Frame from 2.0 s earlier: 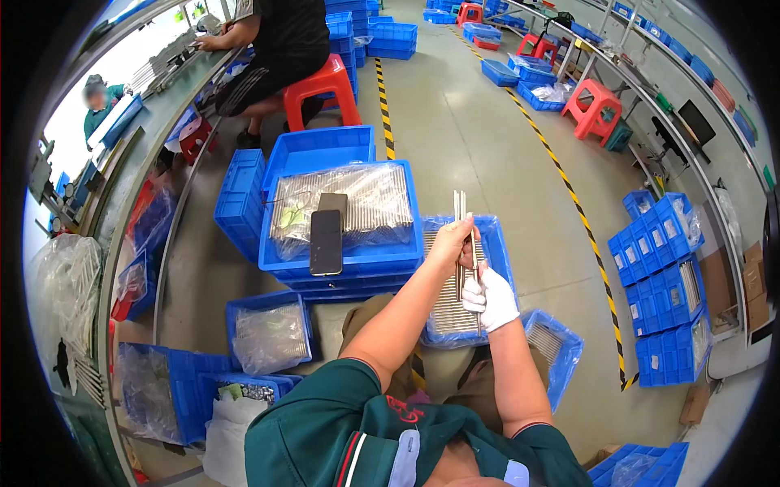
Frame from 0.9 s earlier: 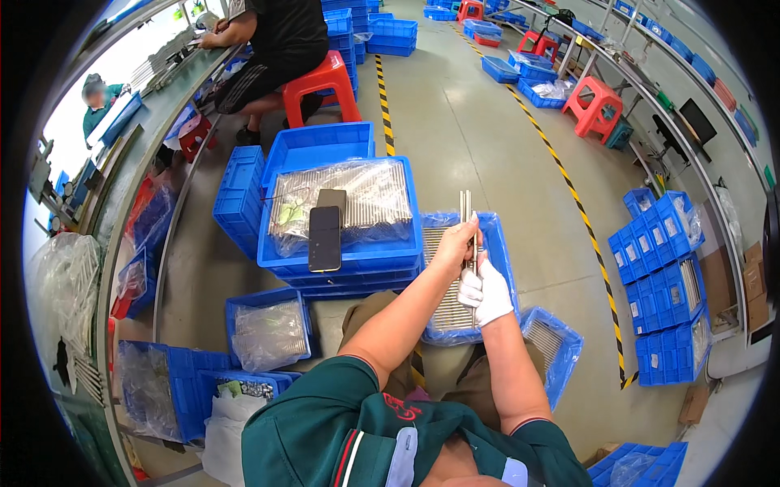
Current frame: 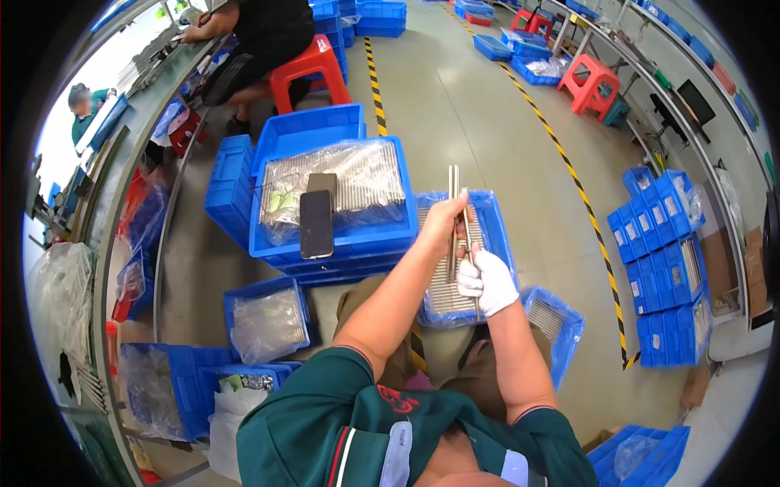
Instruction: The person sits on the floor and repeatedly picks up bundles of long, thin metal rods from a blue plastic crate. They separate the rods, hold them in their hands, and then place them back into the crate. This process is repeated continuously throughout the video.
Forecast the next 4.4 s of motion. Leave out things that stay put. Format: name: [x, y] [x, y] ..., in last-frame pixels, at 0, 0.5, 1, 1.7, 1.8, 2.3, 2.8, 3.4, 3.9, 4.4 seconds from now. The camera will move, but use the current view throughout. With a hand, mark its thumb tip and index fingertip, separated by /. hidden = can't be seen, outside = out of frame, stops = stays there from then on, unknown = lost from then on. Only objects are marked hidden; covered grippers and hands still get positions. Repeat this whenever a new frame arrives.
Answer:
bundle of thin metal rods: [453, 222] [430, 343] [399, 385] [405, 385] [404, 388] [402, 390] [408, 390] [421, 390] [423, 389] [417, 382]
single thin metal rod: [470, 258] [474, 362] hidden hidden hidden hidden hidden hidden hidden hidden
left hand: [465, 193]/[469, 217] [457, 363]/[449, 364] [405, 405]/[396, 401] [400, 410]/[392, 405] [400, 409]/[391, 405] [398, 415]/[398, 408] [404, 414]/[399, 406] [407, 405]/[409, 402] stops
right hand: [476, 244]/[464, 255] [472, 371]/[482, 371] [427, 409]/[426, 409] [428, 408]/[420, 405] [428, 410]/[421, 407] [429, 407]/[421, 407] [426, 404]/[422, 407] [422, 387]/[418, 388] stops

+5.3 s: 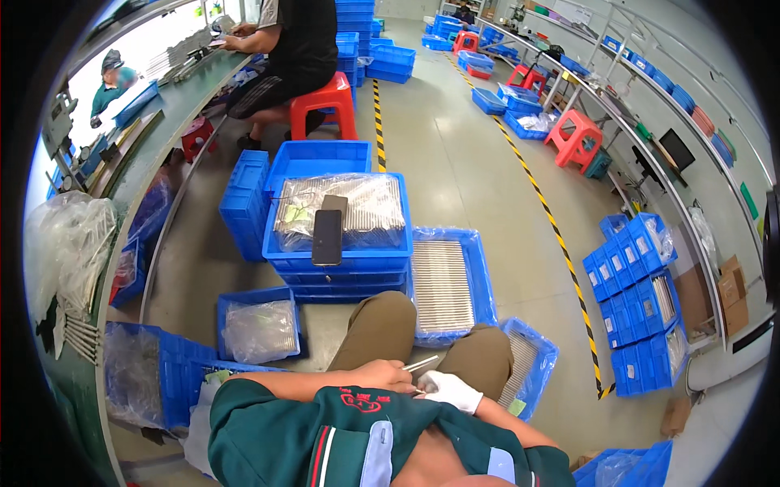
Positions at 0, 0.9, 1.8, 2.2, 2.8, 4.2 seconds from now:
bundle of thin metal rods: [406, 370] [386, 382] [399, 310] [411, 315] [408, 293] [493, 283]
single thin metal rod: hidden [418, 406] [447, 330] [434, 314] [422, 310] hidden
left hand: [410, 390]/[404, 388] [391, 406]/[382, 400] [419, 301]/[412, 269] [425, 293]/[432, 300] [412, 262]/[417, 274] [472, 270]/[471, 270]
right hand: [417, 396]/[419, 390] [439, 414]/[441, 410] [454, 343]/[448, 351] [437, 333]/[431, 343] [448, 355]/[442, 361] [494, 299]/[502, 301]

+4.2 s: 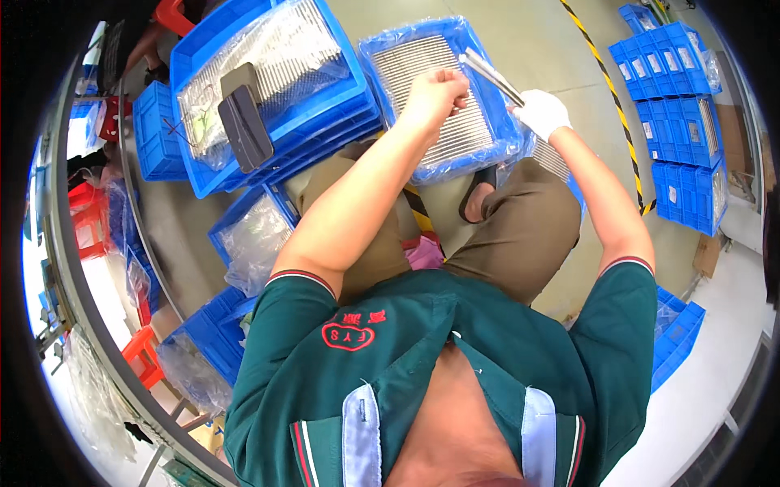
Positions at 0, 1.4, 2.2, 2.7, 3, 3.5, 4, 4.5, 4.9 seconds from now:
bundle of thin metal rods: [506, 88] [441, 144] hidden hidden hidden hidden hidden hidden hidden
left hand: [469, 84]/[467, 85] [396, 36]/[398, 38] [399, 40]/[401, 42] [403, 37]/[405, 40] [402, 39]/[404, 41] [420, 44]/[430, 54] [421, 48]/[431, 48] [427, 46]/[435, 44] [428, 51]/[436, 47]
right hand: [512, 111]/[523, 111] [455, 149]/[451, 136] [450, 152]/[451, 138] [469, 151]/[466, 151] [460, 159]/[457, 156] [475, 70]/[465, 56] [476, 62]/[479, 53] [471, 122]/[476, 130] [477, 117]/[486, 127]

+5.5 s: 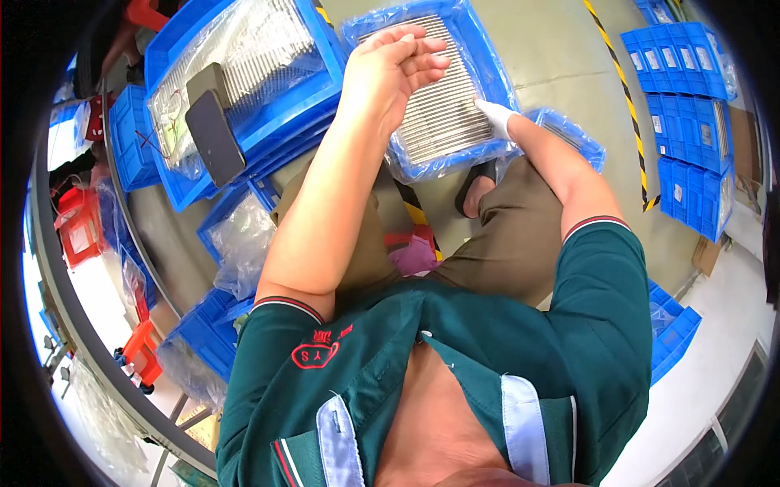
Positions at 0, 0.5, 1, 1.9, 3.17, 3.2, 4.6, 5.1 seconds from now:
bundle of thin metal rods: hidden hidden [546, 201] [524, 195] [487, 45] [484, 44] [480, 34] [553, 29]
small bunch of thin metal rods: hidden hidden hidden hidden hidden hidden [414, 20] [473, 69]
left hand: [411, 39]/[422, 33] [430, 43]/[438, 47] [444, 78]/[454, 83] [443, 79]/[451, 81] outside outside [455, 51]/[466, 62] [474, 70]/[478, 91]
right hand: [470, 101]/[464, 113] [563, 89]/[550, 89] [550, 214]/[551, 211] [530, 213]/[528, 211] [490, 71]/[492, 76] [486, 69]/[487, 70] [469, 55]/[473, 53] [517, 26]/[509, 28]

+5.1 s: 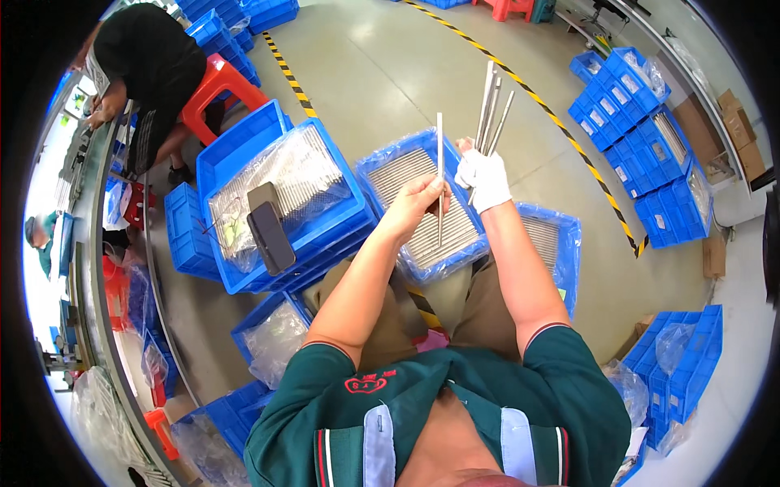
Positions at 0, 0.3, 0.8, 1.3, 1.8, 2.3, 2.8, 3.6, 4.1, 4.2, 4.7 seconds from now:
bundle of thin metal rods: [484, 136] [491, 137] [483, 137] [443, 159] [439, 170] [440, 171] [441, 162] [508, 130] [443, 161] [439, 160] [444, 171]
small bunch of thin metal rods: [440, 180] [454, 194] [457, 193] [385, 180] [377, 171] [381, 171] [403, 181] [449, 234] [440, 217] [432, 214] [375, 171]
left hand: [440, 180]/[447, 193] [455, 191]/[460, 207] [445, 180]/[457, 192] [398, 161]/[405, 170] [358, 141]/[375, 143] [367, 143]/[386, 145] [420, 163]/[427, 168] [471, 225]/[466, 240] [448, 196]/[455, 209] [442, 192]/[449, 206] [370, 144]/[384, 149]
right hand: [462, 143]/[459, 147] [467, 142]/[468, 156] [459, 148]/[462, 158] [440, 173]/[444, 174] [440, 188]/[441, 187] [438, 185]/[439, 188] [440, 178]/[442, 179] [489, 131]/[490, 142] [434, 175]/[438, 179] [432, 173]/[434, 178] [444, 184]/[442, 185]

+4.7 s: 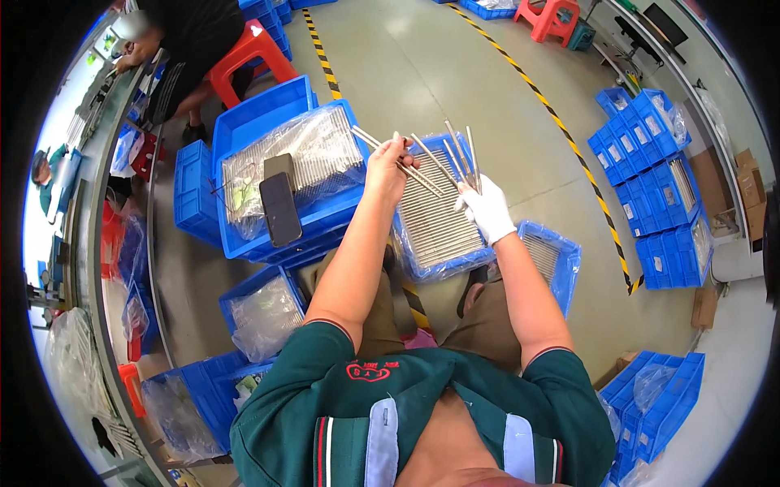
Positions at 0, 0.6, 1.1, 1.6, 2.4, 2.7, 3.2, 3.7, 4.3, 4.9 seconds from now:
bundle of thin metal rods: [464, 174] [460, 179] [464, 169] [460, 173] [463, 176] [462, 173] [465, 173] [467, 175] [474, 179] [490, 158]
small bunch of thin metal rods: [397, 162] [400, 165] [423, 179] [423, 183] [420, 184] [423, 184] [423, 180] [428, 179] [438, 189] [454, 210]
left hand: [398, 135]/[410, 142] [397, 134]/[410, 141] [436, 155]/[444, 162] [432, 156]/[440, 162] [433, 159]/[435, 169] [423, 152]/[439, 157] [428, 153]/[443, 157] [436, 154]/[446, 164] [454, 169]/[459, 182] [469, 194]/[468, 209]
right hand: [462, 187]/[459, 188] [455, 189]/[453, 190] [457, 178]/[462, 177] [450, 186]/[450, 184] [451, 187]/[449, 186] [448, 181]/[445, 179] [452, 178]/[450, 181] [452, 182]/[449, 180] [460, 183]/[453, 188] [471, 161]/[470, 169]

